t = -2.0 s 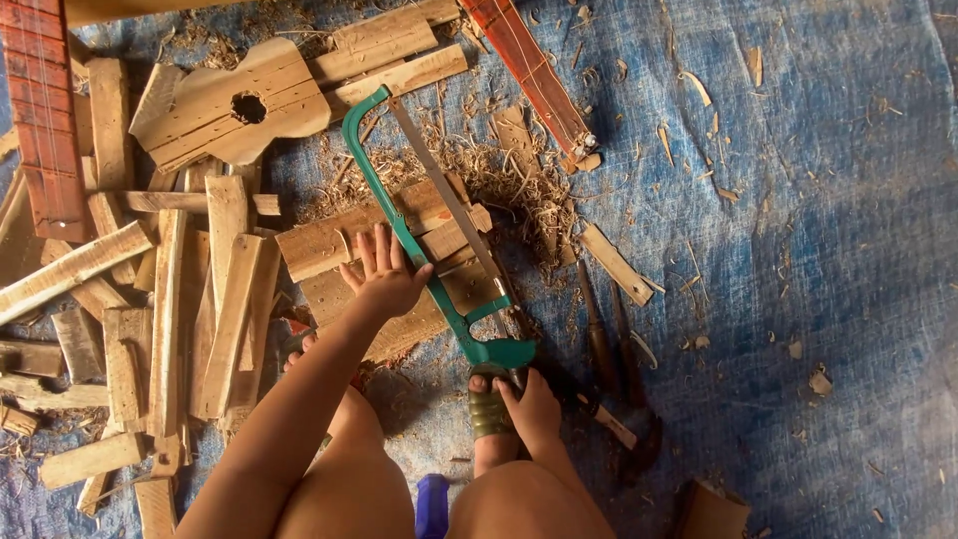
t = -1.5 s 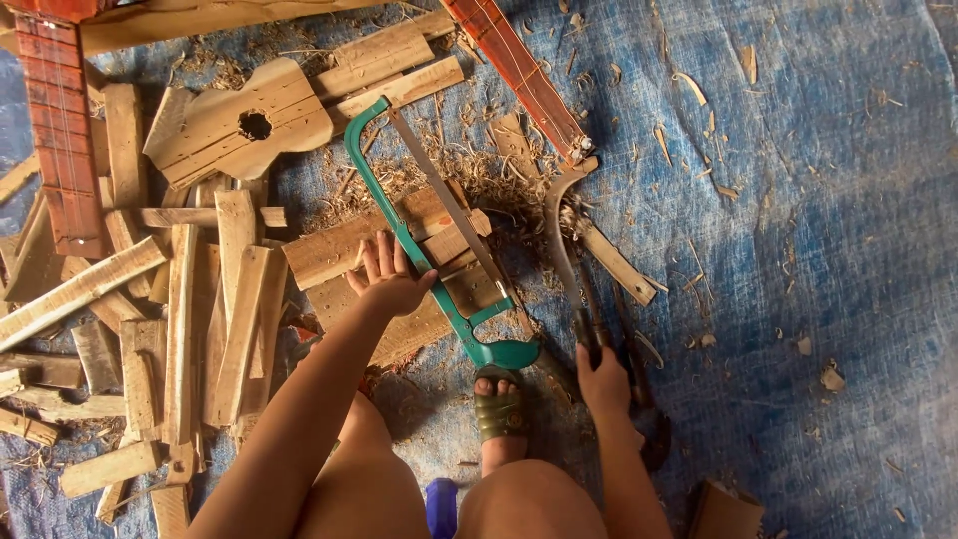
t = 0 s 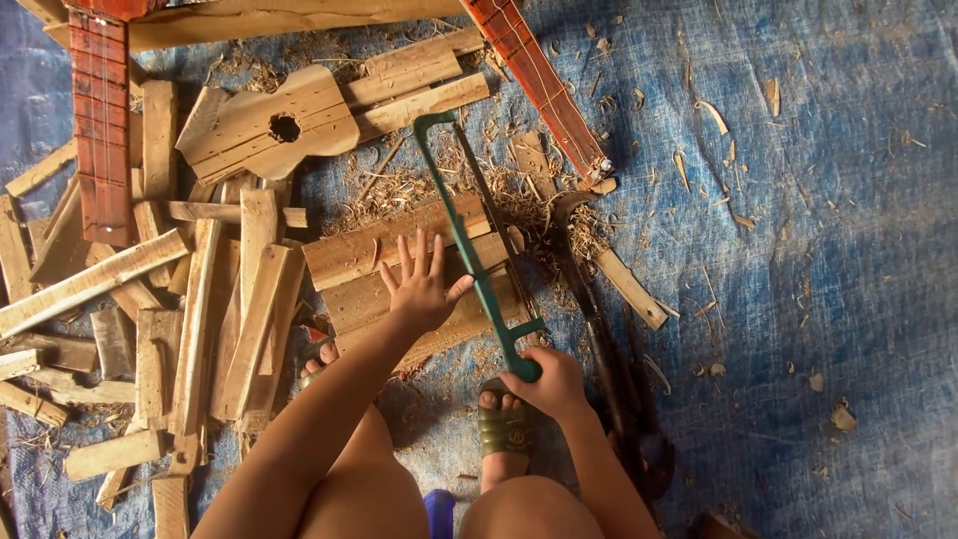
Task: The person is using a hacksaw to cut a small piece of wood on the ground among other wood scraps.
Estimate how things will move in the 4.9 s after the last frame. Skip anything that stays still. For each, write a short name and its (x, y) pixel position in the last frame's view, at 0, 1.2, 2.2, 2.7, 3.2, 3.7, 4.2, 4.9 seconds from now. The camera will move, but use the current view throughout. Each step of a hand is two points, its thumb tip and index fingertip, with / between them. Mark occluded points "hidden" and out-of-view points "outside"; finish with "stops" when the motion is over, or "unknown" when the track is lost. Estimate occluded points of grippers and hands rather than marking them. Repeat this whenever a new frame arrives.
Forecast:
green hacksaw: (476, 252) (515, 235) (520, 216) (508, 216) (519, 223) (522, 235) (551, 292) (513, 238)
left hand: (473, 277)/(438, 238) (475, 278)/(488, 245) (472, 275)/(491, 248) (470, 274)/(482, 239) (468, 275)/(481, 239) (471, 272)/(480, 232) (477, 269)/(478, 231) (470, 269)/(473, 228)
right hand: (501, 375)/(522, 369) (548, 348)/(534, 367) (556, 331)/(538, 347) (549, 332)/(534, 348) (560, 332)/(539, 349) (558, 349)/(541, 374) (603, 428)/(583, 431) (535, 351)/(536, 378)

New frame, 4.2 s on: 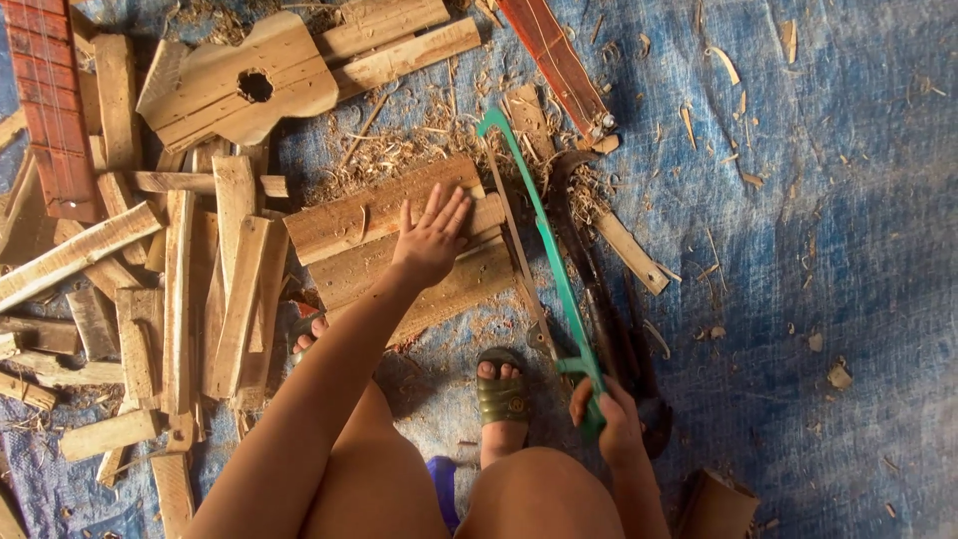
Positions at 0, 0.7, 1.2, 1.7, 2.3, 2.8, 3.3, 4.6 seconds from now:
green hacksaw: (545, 262) (505, 205) (551, 257) (553, 252) (496, 173) (524, 224) (533, 237) (500, 183)
right hand: (599, 399)/(578, 402) (529, 323)/(531, 350) (597, 376)/(596, 397) (597, 330)/(602, 374) (532, 298)/(536, 317) (561, 356)/(560, 382) (570, 367)/(571, 380) (541, 315)/(546, 329)

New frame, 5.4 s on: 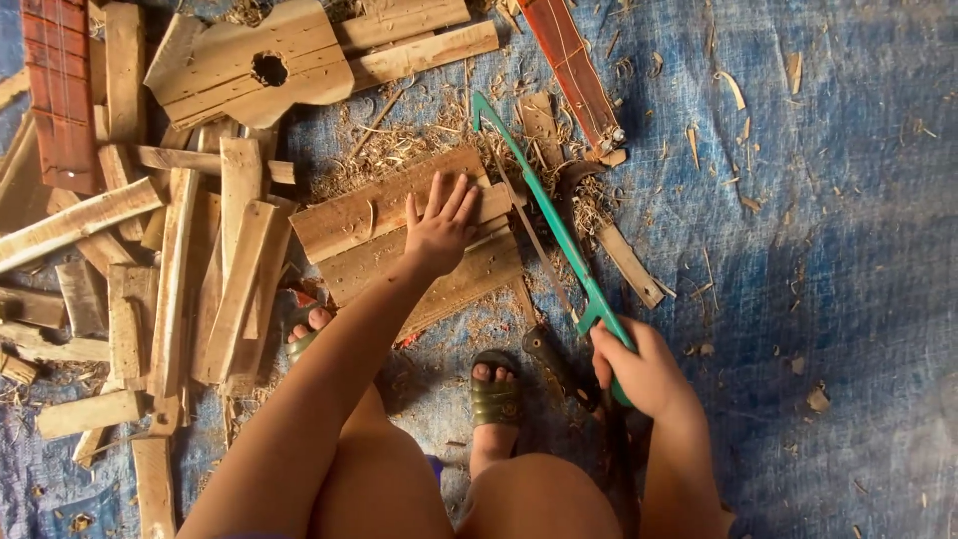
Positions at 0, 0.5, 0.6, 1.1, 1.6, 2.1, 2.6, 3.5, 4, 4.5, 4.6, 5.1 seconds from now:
green hacksaw: (548, 240) (520, 180) (522, 169) (547, 236) (563, 222) (543, 227) (539, 228) (553, 213) (541, 203) (531, 202) (531, 202) (563, 209)
left hand: (470, 230)/(473, 190) (470, 234)/(471, 191) (472, 228)/(475, 188) (474, 227)/(474, 184) (474, 228)/(473, 187) (474, 227)/(473, 186) (473, 228)/(472, 186) (474, 226)/(471, 186) (480, 206)/(465, 154) (454, 198)/(429, 168) (472, 230)/(465, 181) (473, 245)/(476, 200)
right hand: (591, 335)/(600, 382) (564, 279)/(573, 318) (560, 291)/(564, 325) (588, 348)/(586, 378) (612, 283)/(612, 316) (576, 330)/(574, 358) (575, 350)/(577, 380) (607, 300)/(612, 321) (584, 323)/(590, 351) (575, 326)/(577, 347) (572, 327)/(576, 347) (612, 276)/(615, 309)

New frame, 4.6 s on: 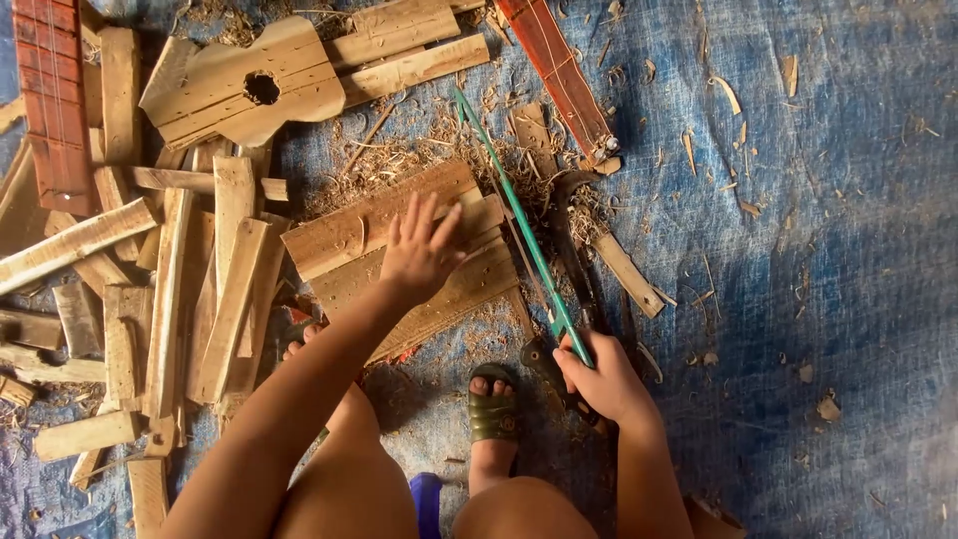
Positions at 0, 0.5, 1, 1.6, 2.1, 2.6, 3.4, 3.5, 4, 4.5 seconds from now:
green hacksaw: (521, 229) (552, 238) (520, 224) (527, 232) (532, 245) (518, 263) (531, 267) (527, 269) (519, 262) (509, 216)
small flat wood piece: (476, 219) (481, 224) (480, 228) (475, 229) (469, 251) stops
wide wooden plank block: (400, 262) (400, 262) (400, 262) (400, 262) (402, 263) (394, 259) (370, 253) stops
left hand: (464, 253)/(458, 205) (466, 267)/(469, 223) (463, 256)/(467, 217) (472, 254)/(457, 221) (477, 360)/(486, 289) (385, 338)/(444, 317) (469, 302)/(458, 281) (481, 288)/(474, 244) (460, 273)/(460, 231) (458, 271)/(460, 231)
right hand: (561, 356)/(565, 377) (601, 306)/(604, 339) (548, 354)/(553, 376) (556, 366)/(561, 394) (563, 382)/(564, 396) (552, 405)/(553, 411) (535, 414)/(534, 421) (530, 415)/(529, 421) (536, 400)/(537, 414) (520, 339)/(522, 369)

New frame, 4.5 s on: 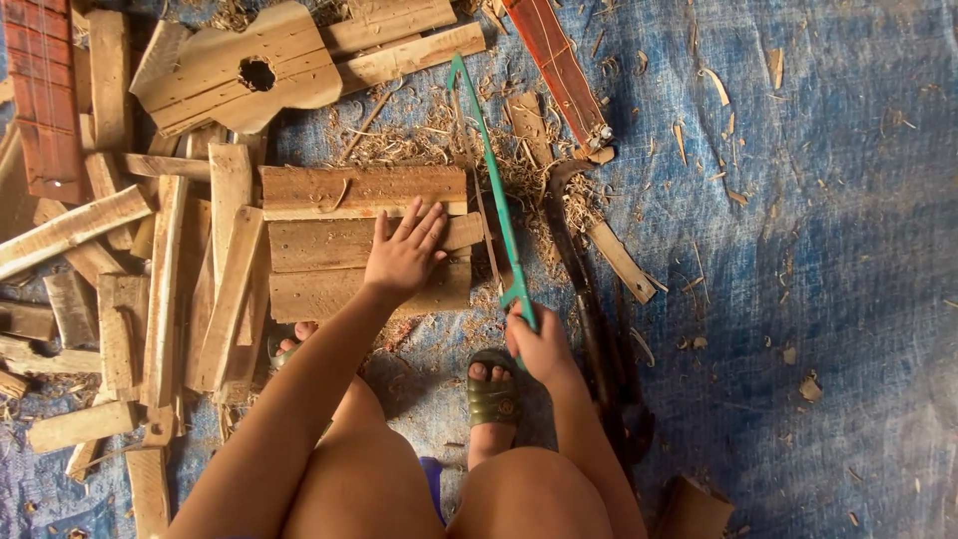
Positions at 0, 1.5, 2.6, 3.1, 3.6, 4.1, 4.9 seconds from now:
green hacksaw: (494, 198) (487, 184) (500, 222) (488, 192) (501, 241) (488, 197) (506, 256)
right hand: (509, 319)/(511, 347) (507, 317)/(504, 333) (536, 339)/(542, 379) (500, 326)/(501, 342) (528, 370)/(527, 372) (510, 288)/(513, 324) (526, 397)/(527, 403)

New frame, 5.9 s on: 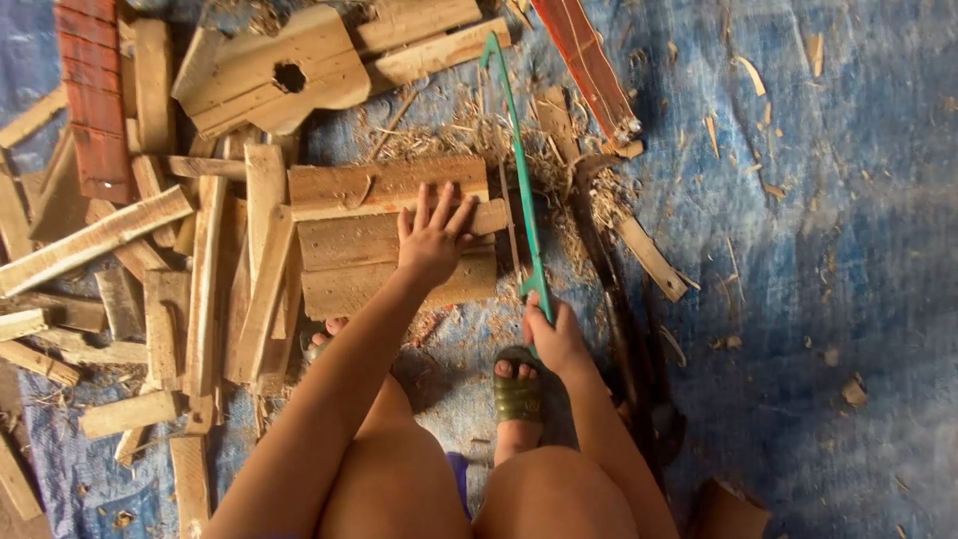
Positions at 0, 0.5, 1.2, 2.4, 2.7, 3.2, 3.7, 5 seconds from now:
green hacksaw: (519, 183) (518, 211) (552, 261) (530, 253) (521, 256) (549, 254) (515, 192) (522, 208)
right hand: (530, 308)/(528, 339) (532, 350)/(534, 372) (594, 380)/(595, 402) (560, 399)/(560, 408) (539, 397)/(544, 409) (594, 337)/(598, 362) (538, 322)/(539, 343) (551, 321)/(557, 359)

